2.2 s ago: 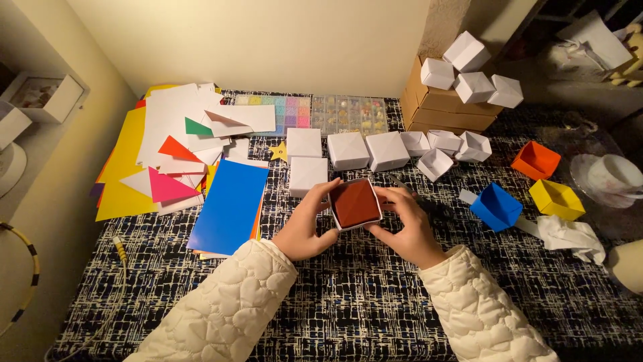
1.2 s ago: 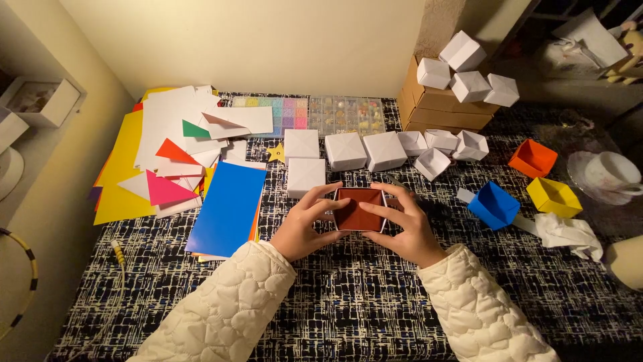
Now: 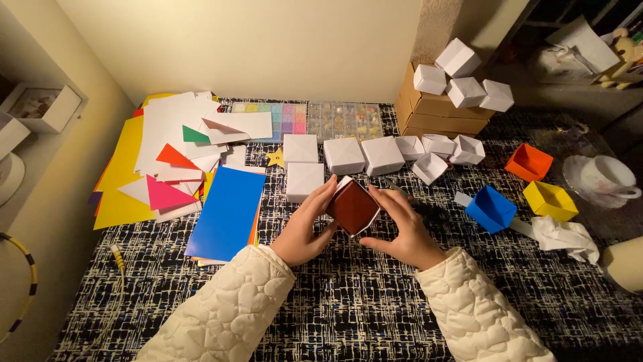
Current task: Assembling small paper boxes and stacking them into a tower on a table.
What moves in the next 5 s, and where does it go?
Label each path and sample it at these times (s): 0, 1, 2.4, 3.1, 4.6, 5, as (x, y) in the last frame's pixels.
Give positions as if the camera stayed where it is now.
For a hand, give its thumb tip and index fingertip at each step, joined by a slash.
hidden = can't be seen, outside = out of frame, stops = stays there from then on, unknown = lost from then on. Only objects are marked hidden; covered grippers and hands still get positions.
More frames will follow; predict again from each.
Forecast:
brown paper box: (353, 207) (352, 230) hidden hidden hidden hidden
white paper box lid: (349, 186) (373, 233) (350, 228) (358, 218) (373, 205) (384, 198)
left hand: (335, 227)/(338, 182) (345, 255)/(350, 204) (348, 237)/(344, 194) (349, 241)/(341, 194) (343, 231)/(329, 185) (332, 228)/(330, 188)
right hand: (361, 241)/(372, 188) (351, 250)/(352, 206) (360, 240)/(358, 208) (359, 237)/(370, 185) (371, 226)/(380, 189) (381, 219)/(415, 166)

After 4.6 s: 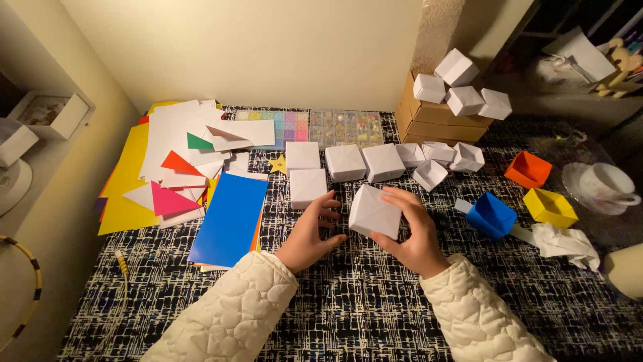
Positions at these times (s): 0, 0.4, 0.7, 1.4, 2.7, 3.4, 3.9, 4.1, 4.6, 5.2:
brown paper box: hidden hidden hidden hidden hidden hidden hidden (354, 247) (356, 220) (355, 220)
white paper box lid: (375, 212) (386, 205) (378, 208) (383, 213) (363, 223) (364, 224) (365, 225) (367, 220) (423, 189) (418, 192)
left hand: (345, 238)/(331, 192) (334, 235)/(333, 195) (330, 234)/(334, 197) (338, 235)/(335, 198) (355, 252)/(342, 195) (357, 254)/(342, 194) (355, 255)/(343, 198) (353, 255)/(348, 209) (351, 247)/(343, 198) (349, 245)/(343, 195)
right hand: (372, 232)/(382, 196) (383, 226)/(417, 174) (372, 231)/(398, 182) (379, 239)/(406, 187) (366, 243)/(380, 194) (365, 242)/(377, 216) (363, 246)/(377, 215) (369, 243)/(381, 205) (454, 189)/(419, 176) (439, 189)/(401, 191)

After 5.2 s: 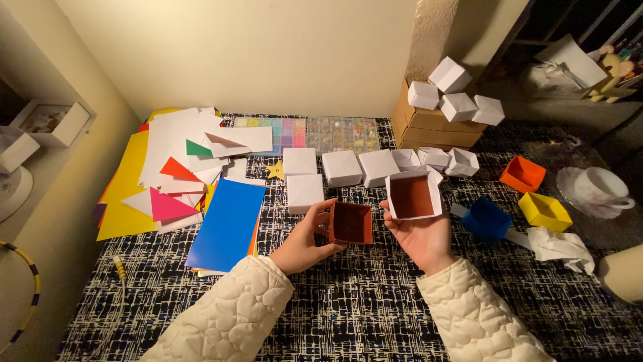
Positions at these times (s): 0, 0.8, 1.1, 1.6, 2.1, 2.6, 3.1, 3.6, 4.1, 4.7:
brown paper box: (351, 223) (345, 231) (337, 239) hidden hidden hidden hidden hidden hidden hidden
white paper box lid: (413, 195) (373, 219) (361, 228) (356, 229) (352, 230) (350, 222) (352, 224) (350, 225) (352, 226) (361, 205)
left hand: (345, 248)/(338, 198) (347, 257)/(341, 204) (350, 259)/(345, 208) (349, 268)/(345, 204) (346, 241)/(339, 204) (338, 235)/(333, 198) (344, 245)/(333, 197) (346, 248)/(334, 199) (349, 251)/(337, 202) (336, 236)/(333, 209)
right hand: (433, 192)/(396, 194) (381, 243)/(383, 201) (369, 255)/(367, 210) (360, 251)/(360, 212) (352, 253)/(349, 218) (374, 223)/(375, 197) (375, 219)/(369, 204) (357, 259)/(366, 197) (357, 256)/(363, 201) (367, 230)/(377, 192)

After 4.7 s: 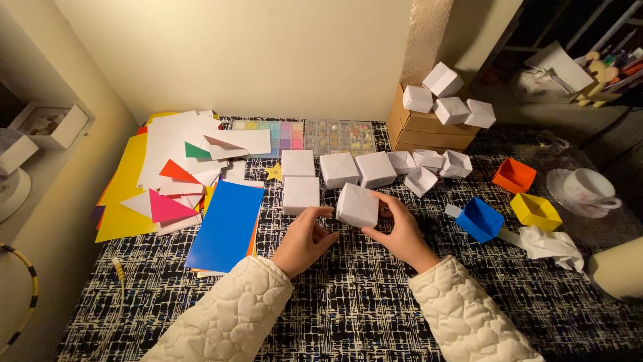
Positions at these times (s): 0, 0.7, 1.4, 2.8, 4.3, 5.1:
white paper box lid: (358, 205) (352, 204) (350, 203) (336, 196) (376, 158) (370, 166)
white paper box: (375, 169) (375, 169) (375, 169) (375, 169) (375, 182) (374, 192)
left hand: (333, 236)/(331, 209) (340, 243)/(347, 210) (344, 244)/(340, 207) (311, 214)/(287, 183) (316, 222)/(291, 185) (315, 223)/(290, 186)
right hand: (364, 230)/(374, 193) (367, 225)/(359, 201) (364, 228)/(357, 208) (360, 225)/(355, 185) (386, 185)/(385, 139) (384, 197)/(380, 148)

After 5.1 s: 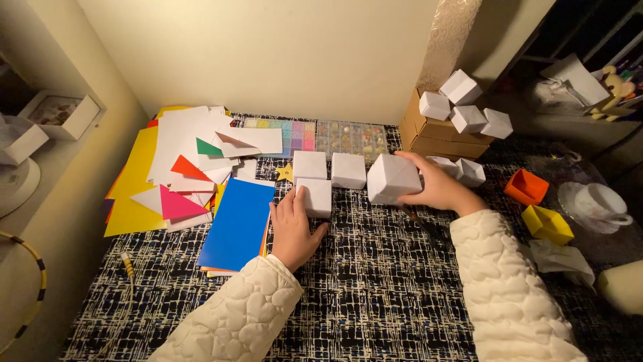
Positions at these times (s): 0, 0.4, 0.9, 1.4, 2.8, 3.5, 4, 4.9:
white paper box lid: (395, 176) (380, 211) (370, 216) (373, 226) (373, 226) (373, 226) (373, 226) (378, 229)
white paper box: (388, 198) (373, 231) (367, 236) stops
white paper box: (348, 170) (348, 170) (348, 170) (348, 170) (376, 199) (373, 203) stops
left hand: (326, 226)/(303, 187) (326, 226)/(303, 187) (324, 227)/(302, 187) (351, 253)/(347, 204) (349, 240)/(349, 201) (348, 239)/(350, 199) (347, 236)/(362, 208) (346, 237)/(362, 210)
right hand: (398, 204)/(396, 154) (383, 237)/(379, 185) (373, 244)/(374, 181) (366, 184)/(369, 154) (394, 218)/(390, 185) (392, 221)/(384, 189) (387, 225)/(383, 186) (381, 239)/(384, 185)

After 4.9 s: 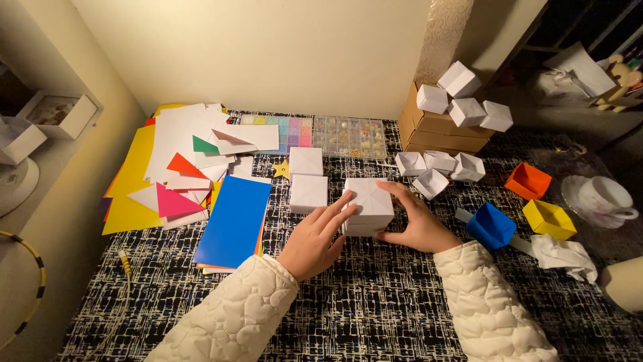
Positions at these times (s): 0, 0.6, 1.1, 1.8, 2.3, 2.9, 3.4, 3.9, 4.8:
white paper box lid: (366, 226) (368, 223) (371, 203) (374, 207) (373, 209) (377, 209) (377, 207) (374, 200) (374, 201)
white paper box: (364, 233) (365, 231) (365, 211) stops
white paper box: (368, 200) (372, 195) (375, 177) (373, 178) (372, 180) (374, 186) (371, 197) stops
white paper box: (308, 192) (308, 192) (314, 194) (319, 201) (311, 198) (362, 148) (380, 167) stops
left hand: (341, 234)/(356, 206) (339, 231)/(349, 199) (326, 210)/(320, 179) (329, 220)/(311, 197) (321, 208)/(294, 188) (375, 171)/(336, 129) (386, 191)/(356, 136) (379, 194)/(360, 144) (379, 207)/(350, 134)
right hand: (377, 236)/(379, 182) (370, 239)/(385, 172) (370, 213)/(390, 168) (368, 216)/(385, 169) (369, 218)/(384, 172) (367, 218)/(385, 171) (369, 218)/(384, 176) (370, 216)/(388, 176) (366, 217)/(382, 174)

